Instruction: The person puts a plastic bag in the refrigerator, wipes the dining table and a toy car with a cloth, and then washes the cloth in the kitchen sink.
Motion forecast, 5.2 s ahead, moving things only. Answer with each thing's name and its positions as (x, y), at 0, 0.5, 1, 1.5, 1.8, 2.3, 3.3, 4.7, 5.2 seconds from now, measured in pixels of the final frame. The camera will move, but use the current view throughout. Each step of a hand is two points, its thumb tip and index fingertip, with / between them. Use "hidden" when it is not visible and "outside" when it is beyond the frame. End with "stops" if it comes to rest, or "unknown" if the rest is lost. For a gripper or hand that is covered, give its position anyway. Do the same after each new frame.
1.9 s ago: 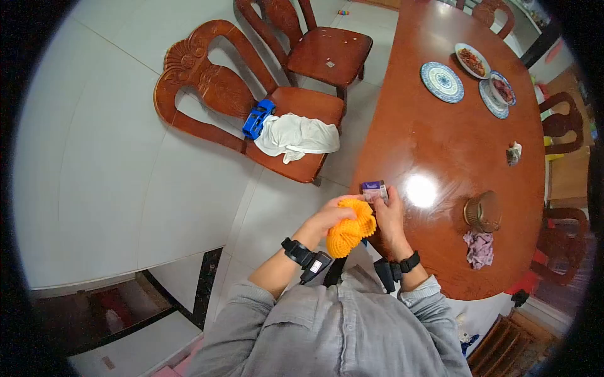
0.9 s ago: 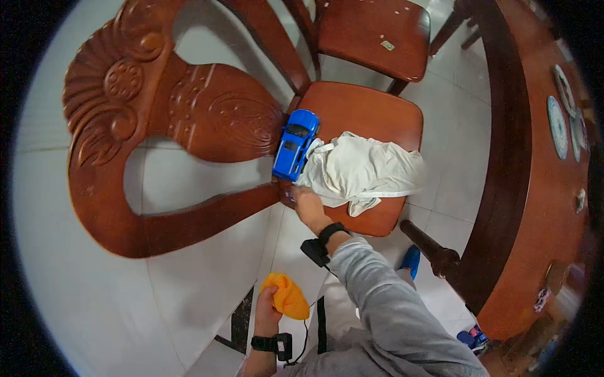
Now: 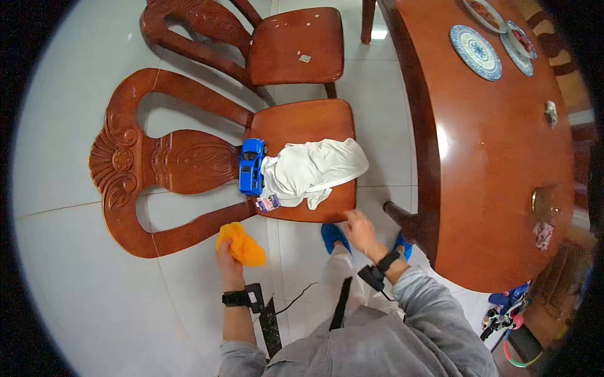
orange knitted cloth: (243, 245) (255, 201) (252, 195) (266, 188) (274, 228) (380, 365) (547, 329) hidden hidden
white garment: (311, 170) (311, 167) (300, 153) (281, 149) (294, 156) (410, 296) (557, 306) hidden hidden
blue toy car: (252, 167) (252, 167) (252, 160) (246, 147) (254, 148) (399, 323) (564, 298) hidden hidden
left hand: (231, 238)/(233, 229) (247, 193)/(241, 186) (249, 185)/(247, 178) (261, 181)/(257, 168) (259, 222)/(263, 207) outside/(366, 360) (552, 324)/(554, 316) unknown
right hand: (347, 224)/(346, 212) (303, 186)/(302, 168) (292, 155)/(292, 154) (267, 159)/(273, 154) (279, 190)/(294, 181) (391, 347)/(400, 319) (551, 319)/(555, 309) unknown

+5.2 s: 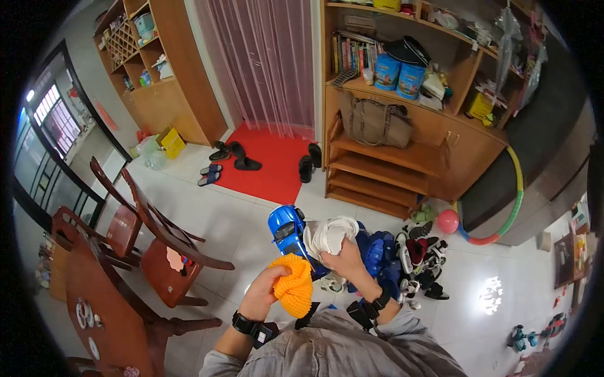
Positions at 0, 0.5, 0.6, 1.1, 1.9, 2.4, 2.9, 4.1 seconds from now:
orange knitted cloth: (293, 284) (253, 204) (246, 195) (250, 160) (285, 115) (294, 91) (307, 86) (294, 92)
white garment: (329, 238) (297, 168) (294, 153) (324, 73) (342, 65) stops
blue toy car: (293, 239) (256, 172) (251, 165) (252, 138) (292, 98) (323, 80) (354, 28) (362, 25)
left hand: (288, 273)/(297, 262) (249, 193)/(258, 190) (243, 184)/(252, 181) (247, 152)/(255, 151) (286, 109)/(292, 108) (293, 84)/(301, 82) (303, 80)/(310, 80) (290, 88)/(296, 88)
right hand: (323, 252)/(331, 238) (295, 175)/(303, 167) (297, 159)/(304, 150) (332, 62)/(338, 56) (303, 112)/(309, 109) (325, 83)/(326, 84) (358, 25)/(356, 28) (349, 30)/(359, 20)

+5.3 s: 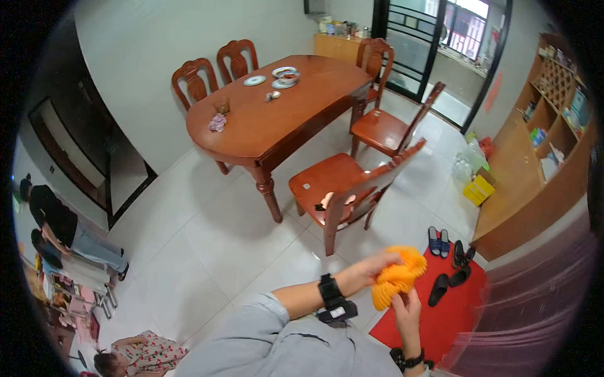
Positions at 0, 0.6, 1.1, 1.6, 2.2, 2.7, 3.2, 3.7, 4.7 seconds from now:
orange knitted cloth: (398, 275) (263, 170) (210, 140) (184, 136) (196, 114) (190, 112) (188, 103) (207, 85) (221, 106)
purple patterned rag: (218, 123) (218, 123) (218, 123) (217, 122) (211, 105) (204, 107) (203, 99) (214, 91) (220, 113)
brown glass cup: (222, 106) (222, 106) (222, 106) (222, 106) (222, 106) (222, 106) (222, 106) (222, 106) (250, 120)
left hand: (404, 260)/(413, 257) (259, 162)/(263, 158) (208, 134)/(210, 132) (185, 130)/(187, 129) (197, 112)/(201, 108) (196, 109)/(204, 107) (191, 103)/(197, 102) (212, 87)/(216, 86) (219, 114)/(226, 110)
right hand: (394, 294)/(398, 282) (271, 176)/(272, 170) (225, 135)/(227, 132) (207, 135)/(215, 123) (203, 111)/(207, 104) (197, 114)/(204, 107) (190, 109)/(198, 103) (206, 99)/(212, 93) (244, 117)/(245, 123)

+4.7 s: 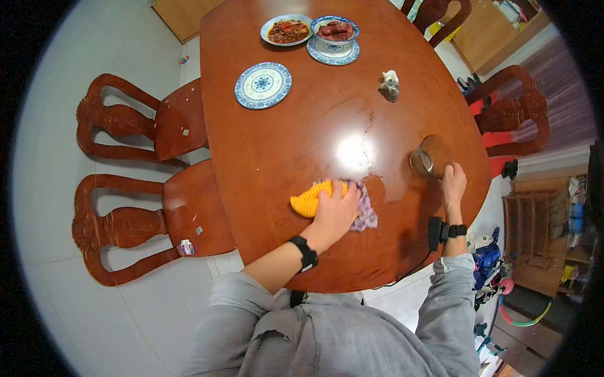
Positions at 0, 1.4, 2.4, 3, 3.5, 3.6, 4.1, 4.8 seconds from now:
orange knitted cloth: (314, 198) (346, 159) (244, 139) (225, 195) (222, 167) (213, 179) (201, 135) (207, 125)
purple patterned rag: (360, 207) (396, 150) (276, 112) (254, 171) (259, 145) (251, 163) (229, 118) (223, 103)
brown glass cup: (431, 157) (432, 145) stops
left hand: (357, 211)/(356, 190) (385, 163)/(388, 156) (281, 128)/(283, 120) (257, 202)/(262, 189) (258, 166)/(263, 153) (248, 181)/(254, 167) (227, 131)/(230, 118) (243, 122)/(236, 111)
right hand: (450, 165)/(447, 169) (384, 179)/(395, 157) (288, 144)/(299, 121) (266, 210)/(273, 178) (266, 176)/(273, 148) (259, 200)/(263, 170) unknown

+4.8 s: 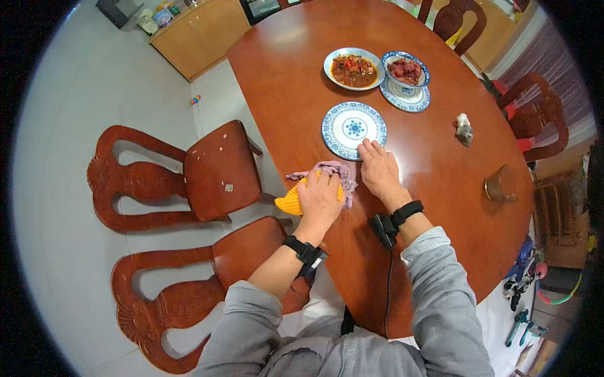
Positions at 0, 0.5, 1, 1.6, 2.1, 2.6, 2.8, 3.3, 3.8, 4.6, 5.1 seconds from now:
orange knitted cloth: (297, 198) (334, 253) (353, 211) (356, 199) (304, 168) (389, 167) (369, 221) (354, 194) (324, 205) (436, 214) (408, 194)
purple patterned rag: (335, 177) (372, 230) (392, 194) (395, 189) (333, 140) (425, 164) (411, 216) (398, 173) (361, 167) (472, 203) (442, 169)
empty blue and white plate: (354, 131) (372, 210) (378, 189) (380, 180) (442, 209) (454, 205) (457, 199) (457, 199) (457, 199) (450, 171) (416, 133)
left hand: (345, 190)/(335, 178) (369, 239)/(367, 228) (390, 207)/(391, 198) (393, 201)/(398, 191) (342, 150)/(337, 144) (422, 177)/(422, 170) (405, 227)/(412, 215) (394, 196)/(402, 179) (358, 195)/(364, 174) (466, 219)/(470, 207) (439, 185)/(443, 171)
right hand: (367, 161)/(364, 148) (400, 223)/(397, 207) (393, 233)/(396, 214) (394, 227)/(393, 207) (453, 244)/(457, 231) (459, 240)/(466, 227) (457, 234)/(463, 219) (396, 207)/(403, 184) (367, 195)/(365, 175) (467, 225)/(475, 205) (441, 193)/(444, 172)

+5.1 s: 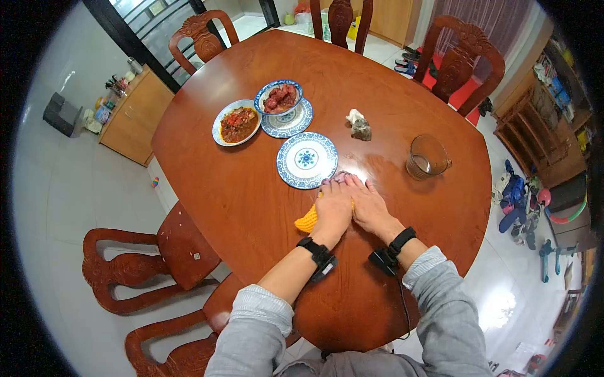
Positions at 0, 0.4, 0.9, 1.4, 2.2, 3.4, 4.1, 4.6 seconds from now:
orange knitted cloth: (311, 219) (325, 182) (343, 211) (346, 298) (313, 321) (536, 206) (539, 104) (499, 51)
purple patterned rag: (341, 179) (352, 143) (381, 182) (391, 276) (343, 283) (537, 185) (539, 97) (496, 43)
left hand: (343, 196)/(342, 181) (357, 157)/(353, 148) (381, 199)/(382, 190) (388, 296)/(390, 284) (342, 295)/(340, 288) (538, 188)/(536, 184) (539, 95)/(538, 93) (495, 42)/(494, 41)
right hand: (350, 203)/(345, 180) (358, 164)/(354, 144) (390, 204)/(385, 186) (396, 296)/(394, 283) (349, 297)/(343, 289) (537, 189)/(536, 179) (537, 101)/(537, 96) (497, 45)/(495, 42)

